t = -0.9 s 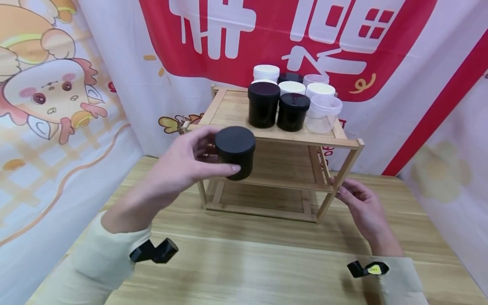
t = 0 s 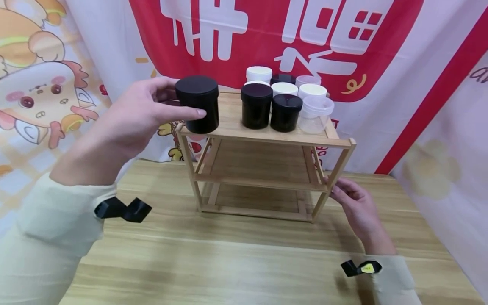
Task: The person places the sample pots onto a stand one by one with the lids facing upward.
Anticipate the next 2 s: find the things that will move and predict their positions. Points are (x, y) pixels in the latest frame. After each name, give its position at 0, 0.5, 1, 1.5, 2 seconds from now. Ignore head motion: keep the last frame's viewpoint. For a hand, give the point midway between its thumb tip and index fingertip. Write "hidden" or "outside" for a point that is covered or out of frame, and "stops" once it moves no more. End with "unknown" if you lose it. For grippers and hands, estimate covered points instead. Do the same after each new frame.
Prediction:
black sample pot with lid: (198, 104) (208, 98) (216, 103) (219, 104) (222, 104)
left hand: (198, 101) (206, 94) (215, 98) (220, 101) (222, 101)

